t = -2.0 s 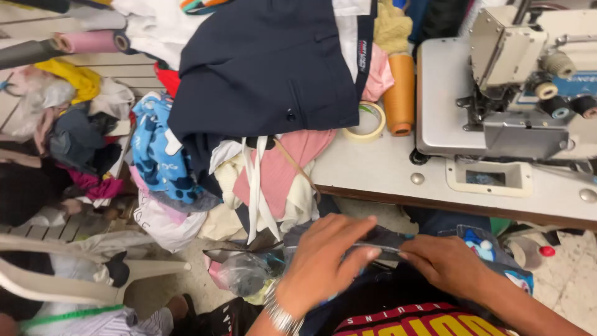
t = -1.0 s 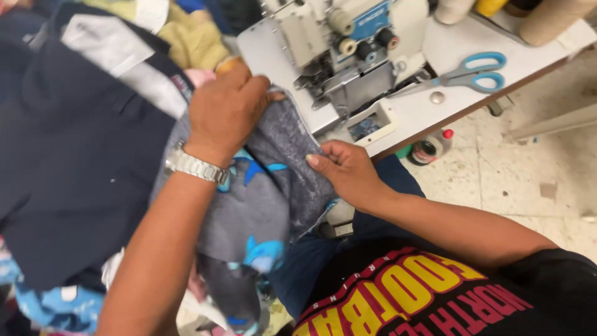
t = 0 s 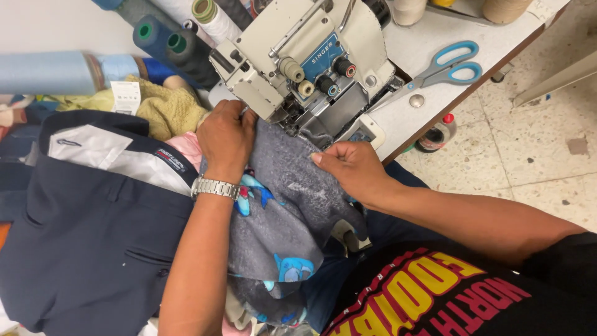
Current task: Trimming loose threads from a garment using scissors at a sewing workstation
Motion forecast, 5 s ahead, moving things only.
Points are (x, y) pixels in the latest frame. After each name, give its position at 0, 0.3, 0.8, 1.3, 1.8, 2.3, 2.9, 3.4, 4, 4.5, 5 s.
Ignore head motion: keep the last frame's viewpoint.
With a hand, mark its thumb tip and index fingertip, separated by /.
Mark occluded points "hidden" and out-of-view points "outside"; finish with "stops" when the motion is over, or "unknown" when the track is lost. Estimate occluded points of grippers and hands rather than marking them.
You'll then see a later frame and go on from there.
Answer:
gray shark-print fleece garment: (280, 205) (281, 207) (290, 209) (306, 217) (302, 220) (298, 210) (292, 212) (284, 205) (276, 198) (269, 189) (266, 185)
left hand: (250, 112)/(245, 115) (243, 110)/(240, 113) (280, 170)/(276, 151) (297, 167)/(295, 152) (291, 161)/(290, 145) (289, 156)/(281, 137) (283, 151)/(277, 132) (273, 136)/(266, 115) (261, 124)/(252, 104) (252, 113)/(239, 95) (243, 99)/(224, 107)
right hand: (319, 157)/(323, 166) (319, 154)/(324, 168) (329, 213)/(335, 218) (360, 211)/(358, 220) (364, 214)/(350, 215) (359, 220)/(352, 224) (351, 226)/(345, 231) (356, 210)/(347, 214) (346, 200)/(340, 208) (338, 190)/(330, 194) (326, 180)/(324, 188)

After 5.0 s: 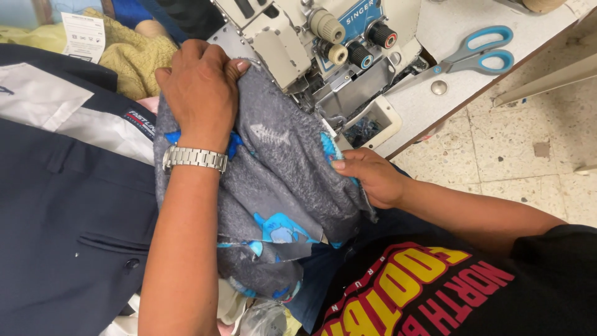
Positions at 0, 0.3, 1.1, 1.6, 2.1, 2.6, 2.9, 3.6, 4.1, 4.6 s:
gray shark-print fleece garment: (266, 168) (265, 167) (281, 168) (261, 164) (258, 170) (257, 167) (261, 177) (255, 172) (264, 170) (271, 173)
left hand: (245, 60)/(220, 68) (229, 52)/(214, 62) (238, 82)/(210, 67) (283, 230)/(285, 224) (291, 239)/(296, 221) (267, 199)/(238, 194) (216, 196)/(215, 184) (326, 148)/(317, 129) (324, 138)/(306, 119) (311, 126)/(296, 108)
right hand: (335, 167)/(331, 176) (331, 158)/(345, 170) (336, 142)/(327, 146) (344, 155)/(334, 151) (342, 165)/(337, 166) (344, 170)/(333, 166) (337, 185)/(334, 180) (359, 171)/(353, 178) (348, 168)/(342, 177) (343, 158)/(337, 165)

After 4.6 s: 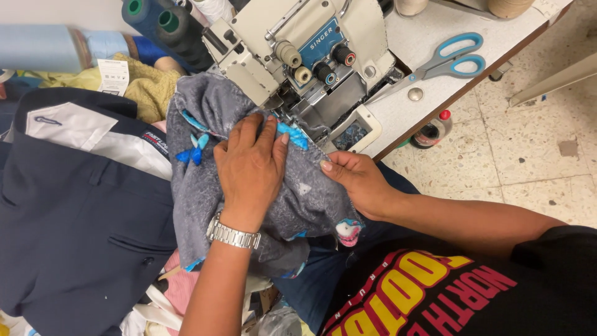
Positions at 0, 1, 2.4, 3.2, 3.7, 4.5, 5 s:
gray shark-print fleece garment: (257, 177) (264, 178) (257, 176) (232, 186) (225, 199) (235, 181) (236, 177)
left hand: (286, 135)/(275, 120) (265, 115)/(251, 102) (237, 83)/(221, 74) (345, 219)/(320, 183) (307, 206)/(309, 195) (336, 192)/(293, 181) (302, 187)/(306, 170)
right hand: (323, 162)/(319, 170) (315, 154)/(316, 160) (322, 155)/(315, 156) (324, 178)/(316, 180) (306, 159)/(286, 159) (347, 188)/(321, 172) (323, 185)/(323, 189)

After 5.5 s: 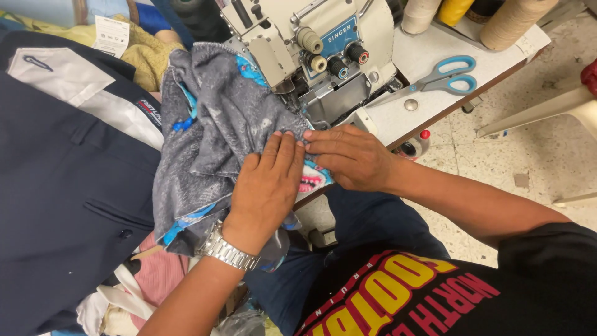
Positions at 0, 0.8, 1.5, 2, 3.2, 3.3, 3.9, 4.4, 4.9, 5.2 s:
gray shark-print fleece garment: (231, 142) (222, 138) (222, 139) (222, 136) (220, 134) (219, 134) (221, 134) (220, 130) (245, 94) (239, 91)
left hand: (293, 163)/(301, 142) (287, 149)/(295, 129) (291, 162)/(302, 135) (283, 169)/(301, 138) (282, 152)/(298, 133) (280, 150)/(298, 132) (284, 146)/(300, 130) (280, 148)/(299, 122) (281, 122)/(292, 113) (271, 118)/(278, 114)
right hand: (322, 158)/(315, 164) (314, 147)/(311, 151) (318, 152)/(316, 153) (318, 151)/(317, 154) (307, 154)/(304, 130) (306, 155)/(305, 129) (305, 158)/(307, 125) (420, 136)/(428, 128) outside (475, 188)/(468, 192)

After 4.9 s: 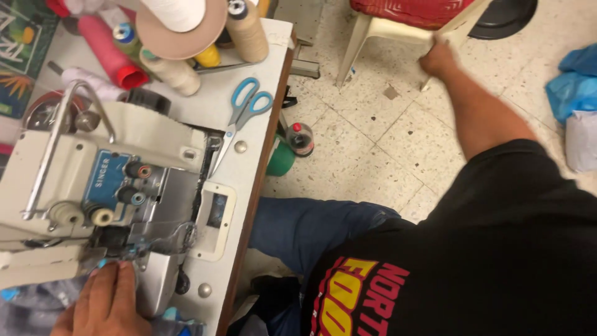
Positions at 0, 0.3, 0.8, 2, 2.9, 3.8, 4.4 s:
gray shark-print fleece garment: (47, 303) (50, 294) (41, 299) outside outside outside outside
blue-handled scissors: (239, 119) (239, 119) (239, 119) (239, 119) (228, 168) (218, 183) (252, 266)
left hand: (118, 283)/(126, 260) (114, 277)/(120, 264) (111, 286)/(115, 264) (113, 300)/(98, 263) outside/(101, 328) outside outside/(174, 331)
right hand: (423, 60)/(430, 40) (345, 151)/(344, 158) (407, 37)/(407, 50) (291, 168)/(281, 163) (178, 235)/(183, 231) (156, 251)/(147, 238) (223, 311)/(207, 303)

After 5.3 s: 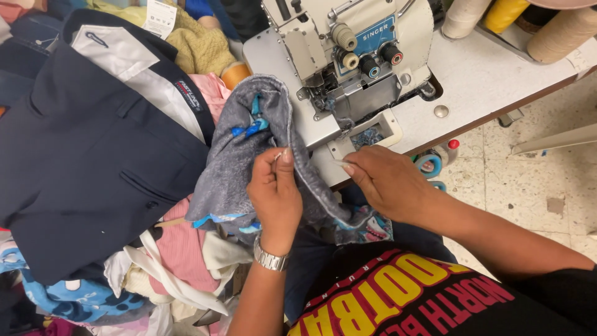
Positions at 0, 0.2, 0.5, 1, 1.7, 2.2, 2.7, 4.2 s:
gray shark-print fleece garment: (261, 159) (264, 160) (267, 160) (265, 161) (290, 165) (295, 184) (295, 206) (281, 250)
blue-handled scissors: (410, 168) (398, 164) (386, 156) (383, 158) (358, 134) (359, 130) (343, 151) (356, 207)
left hand: (285, 154)/(287, 154) (290, 158)/(292, 161) (296, 164)/(298, 168) (307, 167)/(308, 173) (268, 123)/(258, 106) (290, 134)/(281, 108) (292, 180)/(288, 149) (277, 266)/(264, 263)
right hand: (349, 167)/(345, 165) (334, 165)/(335, 165) (317, 155)/(321, 150) (315, 154)/(312, 145) (332, 134)/(332, 124) (330, 129)/(326, 115) (316, 146)/(305, 149) (320, 224)/(324, 228)

